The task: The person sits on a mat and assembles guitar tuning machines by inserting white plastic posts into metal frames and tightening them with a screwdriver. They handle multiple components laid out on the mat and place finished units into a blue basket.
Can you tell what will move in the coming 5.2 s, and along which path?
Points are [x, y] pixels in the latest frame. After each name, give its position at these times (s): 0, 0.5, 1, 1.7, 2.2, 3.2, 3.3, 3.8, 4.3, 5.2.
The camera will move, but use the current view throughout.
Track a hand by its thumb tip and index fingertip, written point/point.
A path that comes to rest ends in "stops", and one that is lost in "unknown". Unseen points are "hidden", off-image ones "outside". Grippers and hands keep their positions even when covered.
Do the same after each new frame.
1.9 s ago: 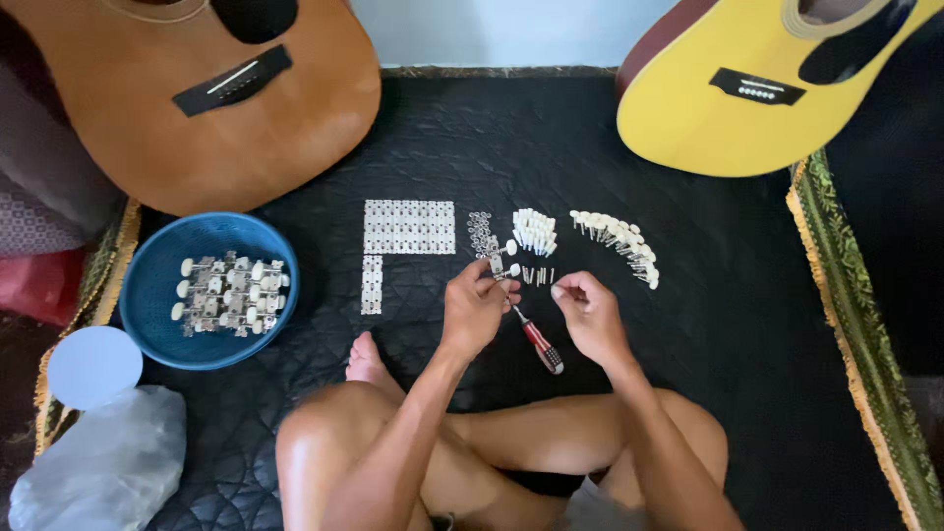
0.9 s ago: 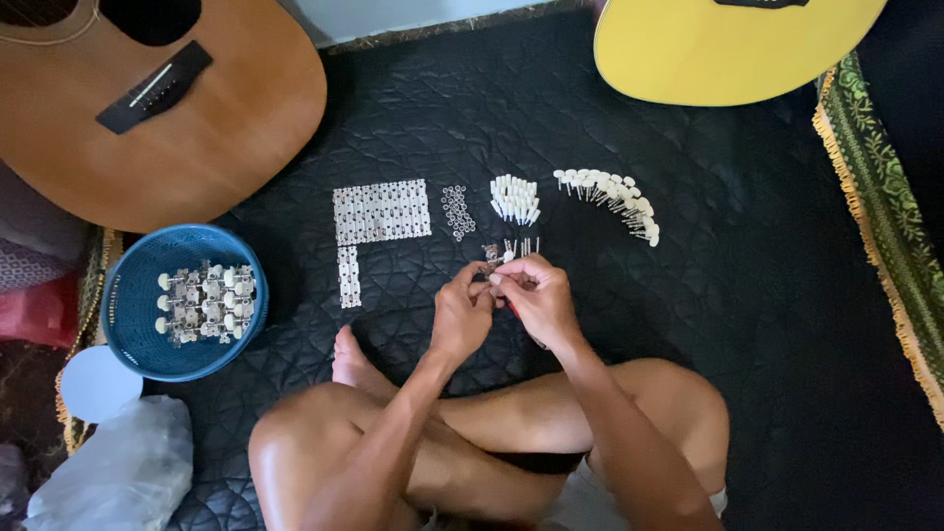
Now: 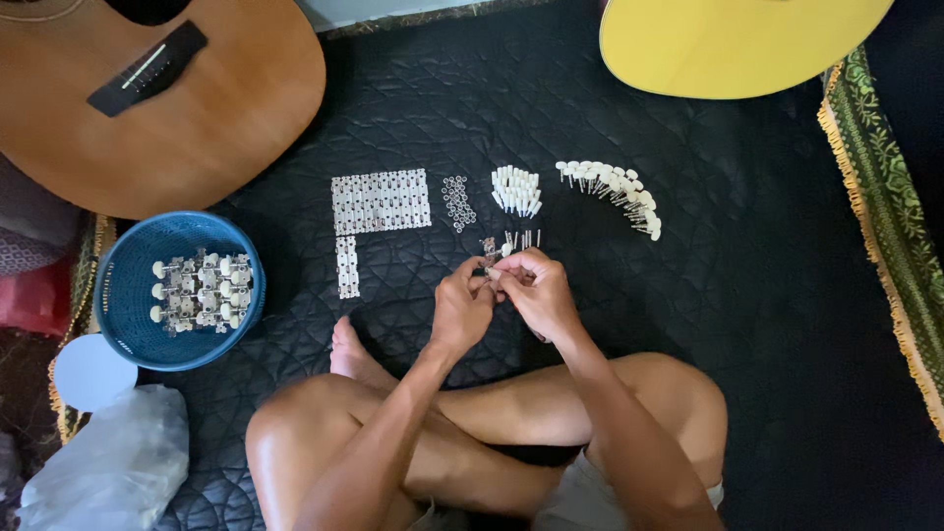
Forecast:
metal tuning machine plate with white knobs: [491, 263] [491, 264] [490, 263] [488, 271] [479, 266] [471, 257] stops
screwdriver with American flag handle: [527, 313] [527, 313] [527, 313] [527, 313] [523, 281] [514, 284] stops
left hand: [492, 285]/[489, 261] [490, 285]/[490, 262] [491, 289]/[492, 265] [496, 281]/[488, 268] [485, 276]/[478, 262] [476, 269]/[470, 256] [478, 270]/[472, 256] [481, 271]/[472, 256] [475, 272]/[469, 251] [472, 275]/[465, 251]
right hand: [497, 275]/[493, 269] [496, 275]/[496, 269] [495, 278]/[493, 270] [532, 260]/[531, 258] [524, 302]/[531, 288] [506, 293]/[512, 279] [506, 294]/[512, 279] [506, 294]/[513, 279] [510, 293]/[504, 278] [509, 295]/[506, 283]

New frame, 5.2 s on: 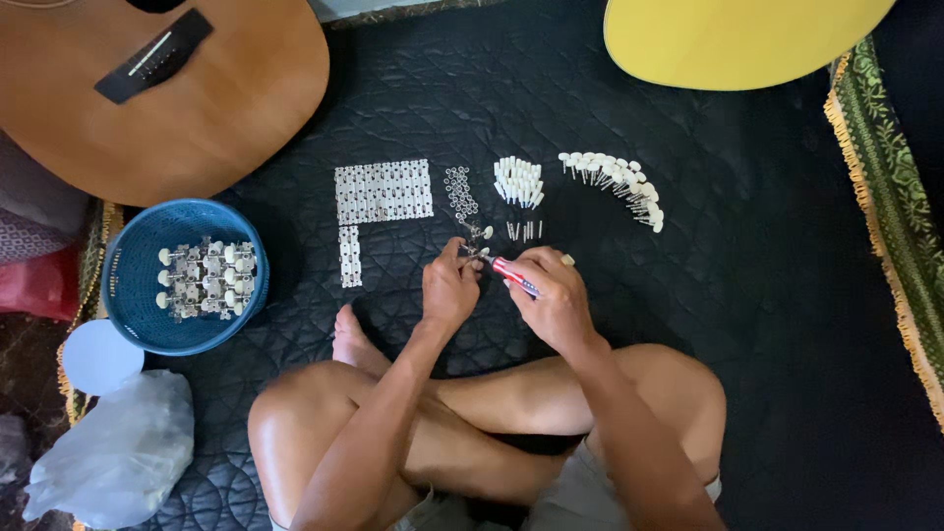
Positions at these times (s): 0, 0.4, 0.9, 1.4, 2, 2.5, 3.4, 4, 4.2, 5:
right hand: [507, 283]/[503, 271] [514, 279]/[520, 266] [511, 280]/[523, 266] [514, 280]/[519, 267] [524, 271]/[520, 260] [528, 259]/[529, 252] [523, 263]/[530, 255] [516, 282]/[531, 250] [519, 267]/[527, 264] [512, 285]/[526, 256]

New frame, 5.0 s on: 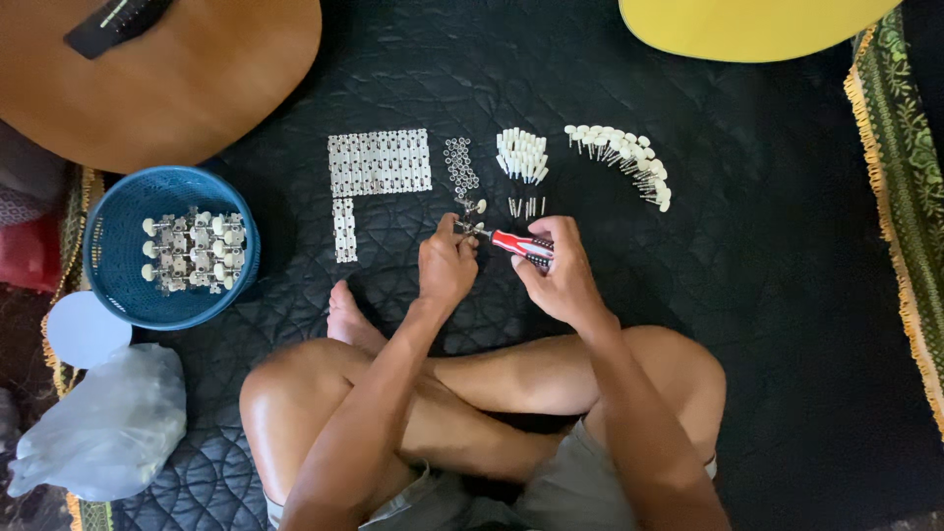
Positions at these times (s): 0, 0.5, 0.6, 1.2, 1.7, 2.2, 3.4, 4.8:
right hand: [516, 261]/[532, 231] [521, 242]/[529, 232] [516, 259]/[533, 230] [517, 257]/[529, 228] [516, 252]/[526, 231] [517, 254]/[524, 240] [525, 247]/[536, 232] [519, 251]/[533, 230]

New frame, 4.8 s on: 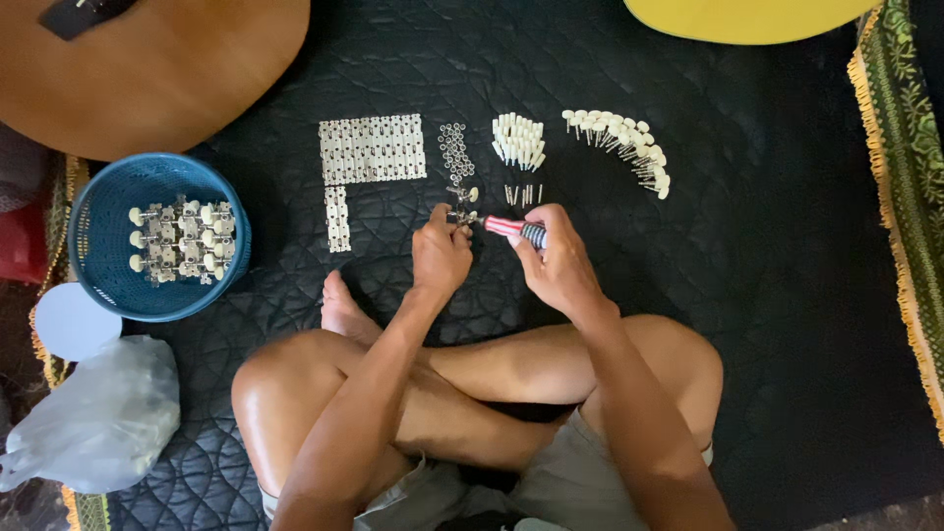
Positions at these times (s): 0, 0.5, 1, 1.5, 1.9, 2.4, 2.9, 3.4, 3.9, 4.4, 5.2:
right hand: [514, 238]/[529, 217] [515, 242]/[532, 220] [516, 239]/[516, 214] [514, 234]/[523, 216] [508, 250]/[522, 225] [511, 241]/[525, 240] [515, 239]/[528, 241] [510, 247]/[518, 226] [511, 240]/[521, 221] [517, 233]/[520, 218] [515, 243]/[528, 218]

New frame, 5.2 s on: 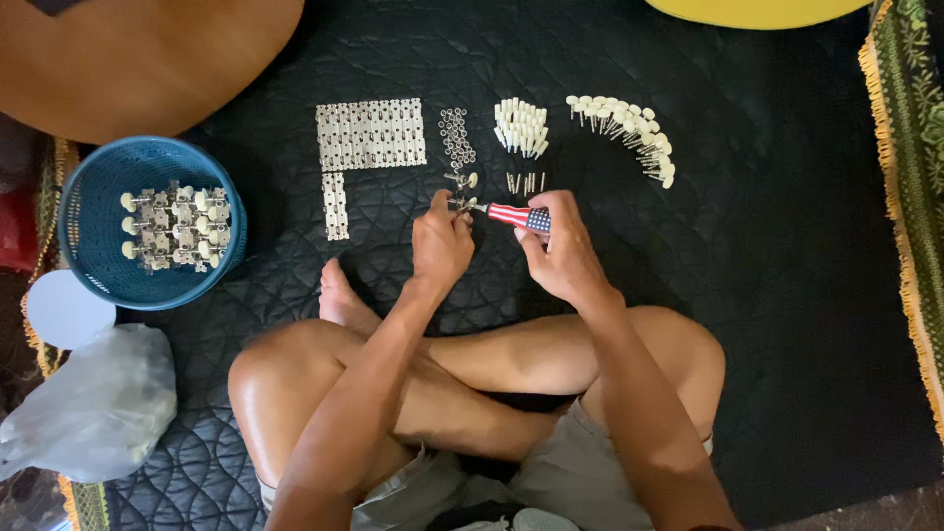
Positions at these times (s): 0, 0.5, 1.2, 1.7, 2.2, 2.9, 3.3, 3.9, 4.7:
right hand: [518, 232]/[532, 206] [520, 231]/[534, 205] [521, 219]/[530, 215] [520, 224]/[530, 214] [515, 230]/[528, 210] [526, 217]/[520, 236] [530, 214]/[522, 238] [514, 235]/[517, 221] [525, 244]/[527, 224]

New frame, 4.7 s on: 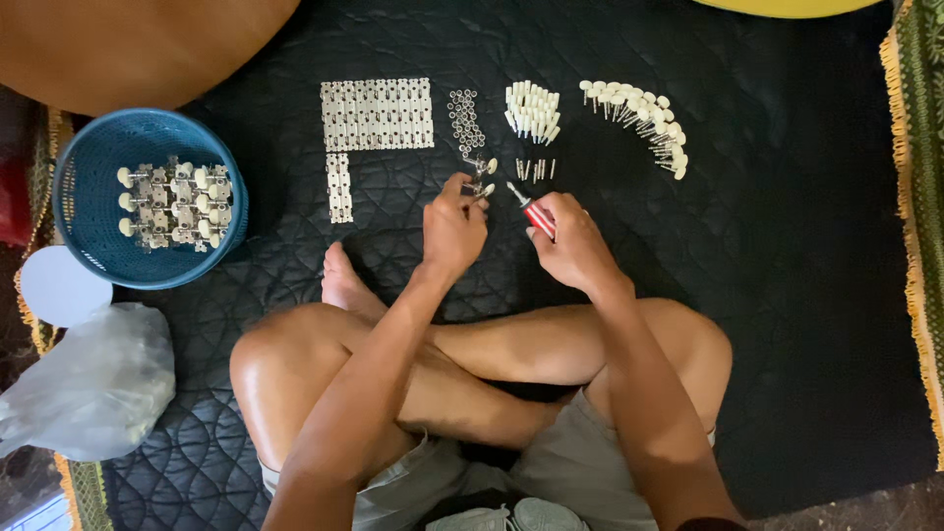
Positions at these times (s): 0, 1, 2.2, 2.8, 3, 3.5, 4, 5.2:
metal tuning machine plate with white knobs: [478, 184] [480, 191] [516, 211] [505, 204] [498, 201] [493, 195] [496, 188] [505, 197]
screwdriver with American flag handle: [537, 215] [510, 253] [529, 265] stops
tuning peg with white knob: [677, 174] [677, 174] [677, 174] [677, 174] [677, 174] [675, 174] [619, 188] [533, 222]
left hand: [475, 203]/[470, 180] [490, 201]/[487, 187] [517, 237]/[527, 215] [521, 215]/[516, 207] [514, 208]/[511, 204] [509, 204]/[506, 195] [503, 200]/[505, 182] [510, 209]/[515, 189]
right hand: [535, 233]/[537, 211] [514, 265]/[520, 248] [528, 201]/[527, 188] [708, 173]/[711, 166] [693, 179]/[697, 168] [675, 180]/[681, 177] [622, 197]/[622, 183] [532, 221]/[519, 214]

